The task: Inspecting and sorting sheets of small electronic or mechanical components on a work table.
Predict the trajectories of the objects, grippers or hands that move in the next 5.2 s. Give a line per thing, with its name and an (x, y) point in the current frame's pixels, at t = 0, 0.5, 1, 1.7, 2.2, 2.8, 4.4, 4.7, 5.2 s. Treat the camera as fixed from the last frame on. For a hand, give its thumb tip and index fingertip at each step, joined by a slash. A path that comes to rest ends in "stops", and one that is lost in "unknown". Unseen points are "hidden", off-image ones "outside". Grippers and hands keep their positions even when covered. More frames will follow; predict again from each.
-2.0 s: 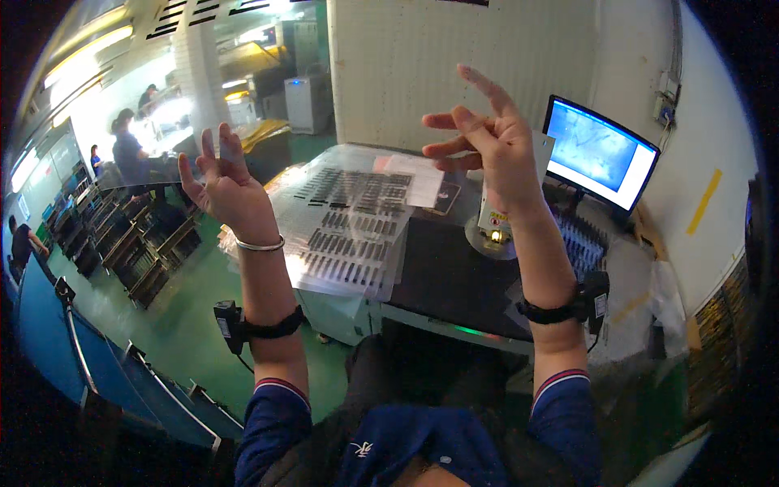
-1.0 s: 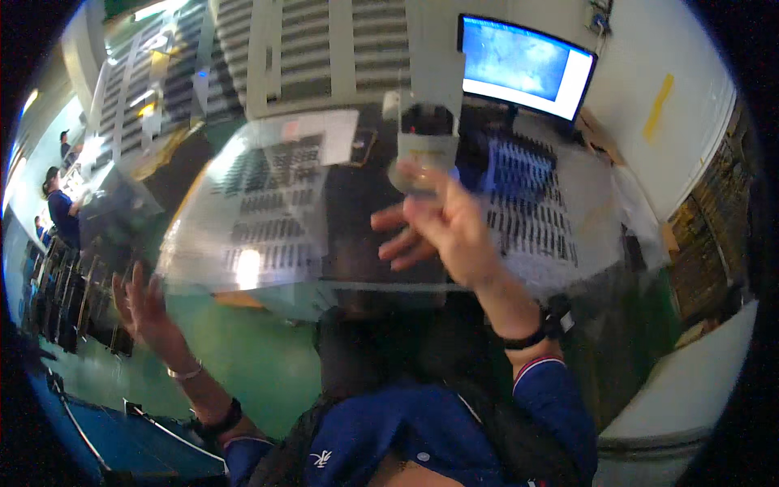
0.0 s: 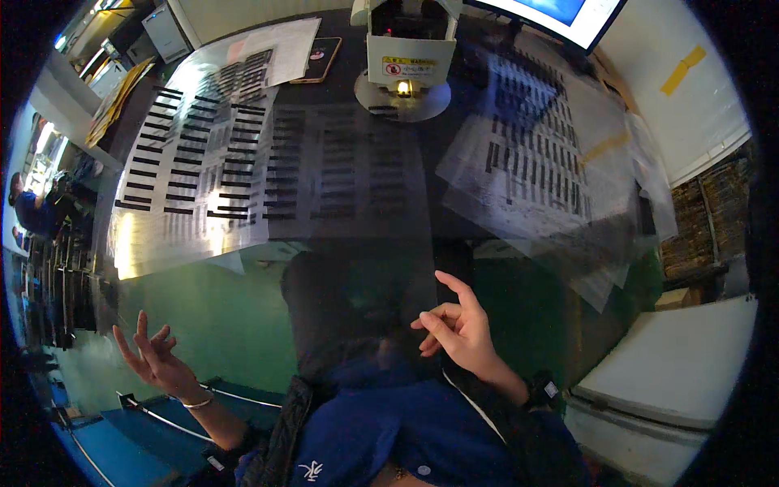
transparent film sheet with black bars: (270, 231) (275, 214) (276, 208) (278, 207) (263, 204) (212, 265) (510, 237) (512, 229) (510, 227)
left hand: (135, 340)/(116, 325) (138, 320)/(119, 308) (142, 314)/(122, 301) (141, 313)/(123, 298) (143, 307)/(126, 296) (144, 335)/(133, 326) (382, 270)/(389, 231) unknown
right hand: (427, 318)/(438, 275) (431, 295)/(440, 256) (435, 286)/(444, 249) (436, 283)/(444, 247) (440, 279)/(451, 242) (396, 289)/(389, 254) (645, 313)/(650, 291) (643, 307)/(648, 286) (642, 303)/(647, 283)

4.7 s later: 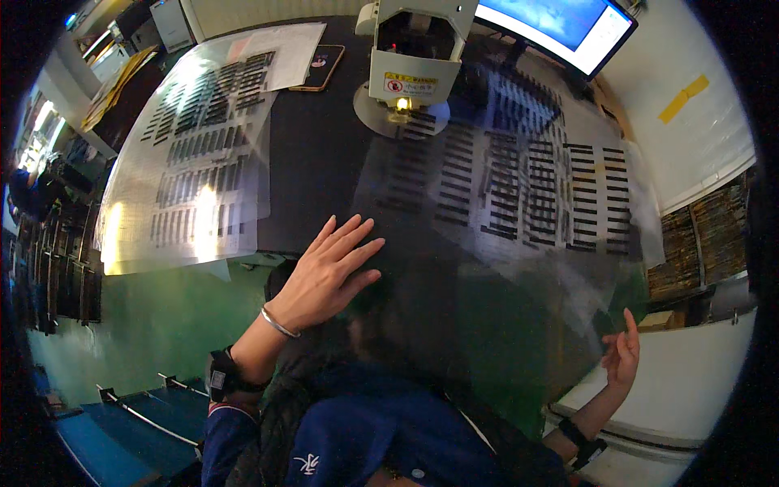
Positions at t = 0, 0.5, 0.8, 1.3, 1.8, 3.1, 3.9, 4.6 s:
transparent film sheet with black bars: (499, 250) (497, 248) (498, 243) (502, 239) (527, 198) (232, 236) (282, 226) (288, 216)
right hand: (624, 330)/(630, 310) (623, 326)/(629, 307) (624, 326)/(630, 306) (623, 322)/(629, 301) (646, 313)/(651, 291) (375, 343)/(365, 302) (406, 317)/(398, 300) (411, 305)/(403, 288)

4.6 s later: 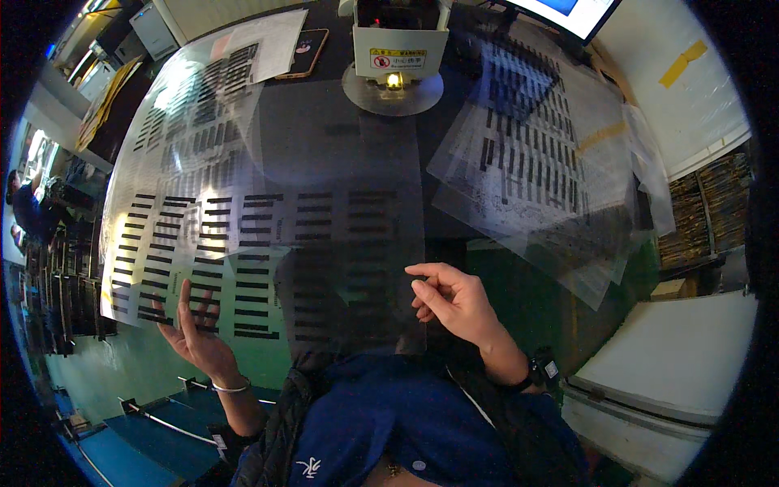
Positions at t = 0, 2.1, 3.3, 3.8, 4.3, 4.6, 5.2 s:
transparent film sheet with black bars: (282, 207) (416, 259) (480, 224) (480, 218) (490, 219) (485, 215) (492, 216)
left hand: (178, 307)/(157, 296) (267, 346)/(269, 311) (365, 272)/(372, 238) (364, 263)/(371, 229) unknown
right hand: (417, 288)/(408, 271) (608, 279)/(616, 248) (631, 297)/(637, 270) stops

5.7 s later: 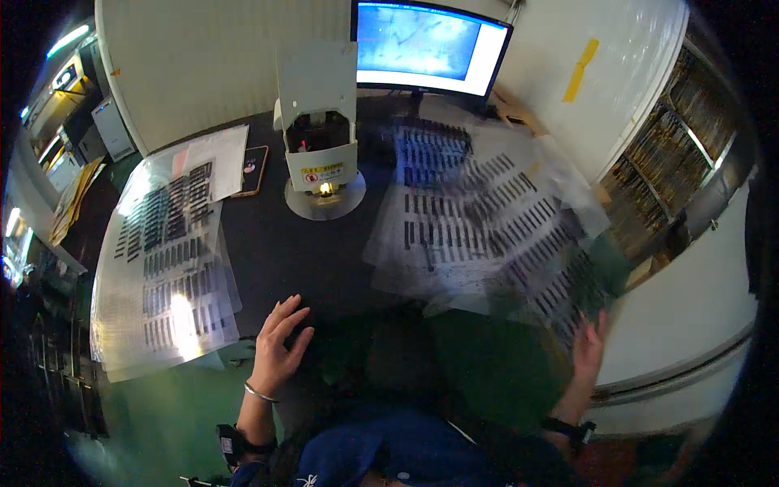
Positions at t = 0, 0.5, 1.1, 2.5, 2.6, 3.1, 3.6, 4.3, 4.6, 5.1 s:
transparent film sheet with black bars: (511, 225) (474, 203) (455, 215) stops
clear film sheets with short black bars: (168, 237) (168, 237) (168, 237) (172, 267) (167, 269) (171, 272) (178, 256) (168, 241) (167, 241) (170, 233)
left hand: (310, 331)/(306, 309) (311, 332)/(309, 315) (224, 338)/(212, 325) (141, 329)/(130, 339) (146, 332)/(135, 342) (153, 328)/(144, 319) (124, 343)/(117, 330) (116, 364)/(133, 370) (148, 338)/(116, 333) (154, 319)/(105, 304)
right hand: (592, 326)/(599, 308) (488, 261)/(511, 248) (522, 264)/(508, 262) (260, 312)/(258, 300) (259, 293)/(262, 290) (236, 296)/(227, 290) (223, 293)/(219, 284) (243, 268)/(241, 264) stops

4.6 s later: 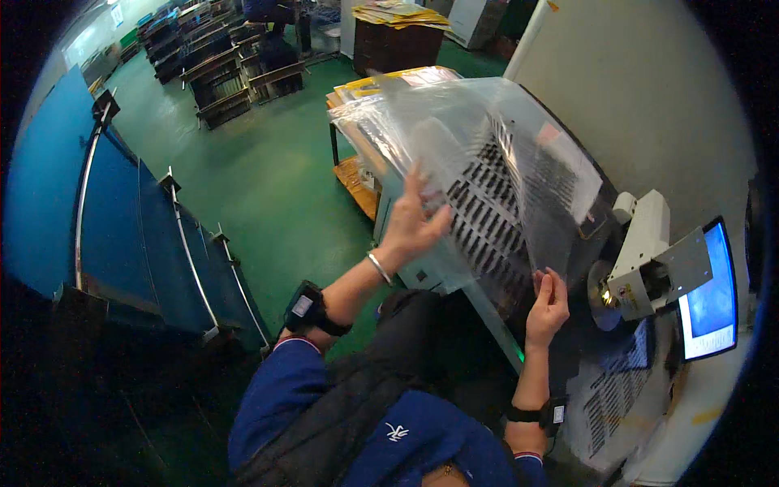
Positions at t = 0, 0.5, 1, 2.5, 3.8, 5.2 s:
clear film sheets with short black bars: (517, 177) (530, 180) (578, 195) (603, 218) (540, 191) (540, 191)
transparent film sheets with long black bars: (477, 219) (477, 219) (430, 215) (375, 160) (483, 202) (455, 210)
left hand: (445, 205)/(419, 159) (488, 218)/(483, 156) (344, 187)/(344, 182) (262, 176)/(268, 158) (468, 272)/(500, 265) (351, 194)/(345, 197)
right hand: (548, 277)/(545, 269) (545, 279)/(543, 271) (579, 287)/(578, 277) (600, 302)/(600, 291) (517, 270)/(520, 256) (520, 280)/(536, 271)

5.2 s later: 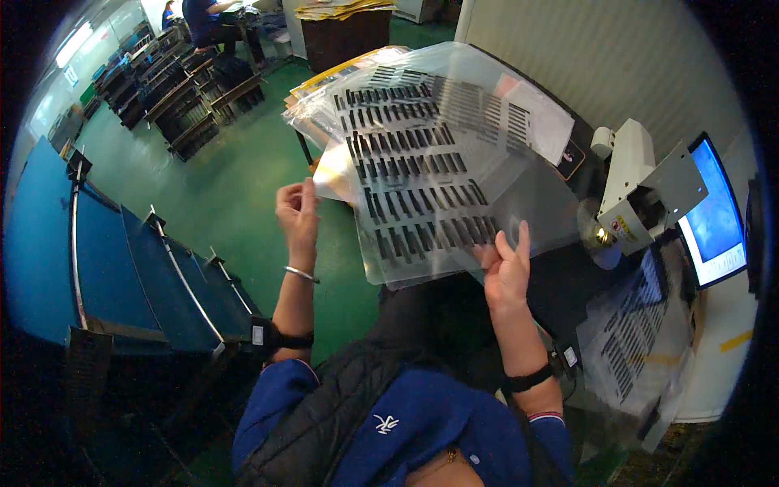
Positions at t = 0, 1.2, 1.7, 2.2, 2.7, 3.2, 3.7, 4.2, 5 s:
clear film sheets with short black bars: (487, 140) (487, 140) (487, 140) (487, 140) (487, 140) (456, 134) (461, 145) (454, 141) (436, 116)
transparent film sheets with long black bars: (420, 177) (432, 184) (437, 185) (451, 176) (570, 173) hidden hidden hidden hidden
left hand: (317, 183)/(314, 189) (352, 172)/(355, 156) (362, 180)/(355, 160) (377, 192)/(364, 169) (515, 211)/(508, 147) (486, 212)/(464, 168) (446, 249)/(472, 235) (421, 236)/(419, 253) (354, 110)/(350, 108)
right hand: (502, 234)/(520, 222) (575, 261)/(591, 229) (594, 266)/(610, 235) (612, 271)/(628, 242) unknown

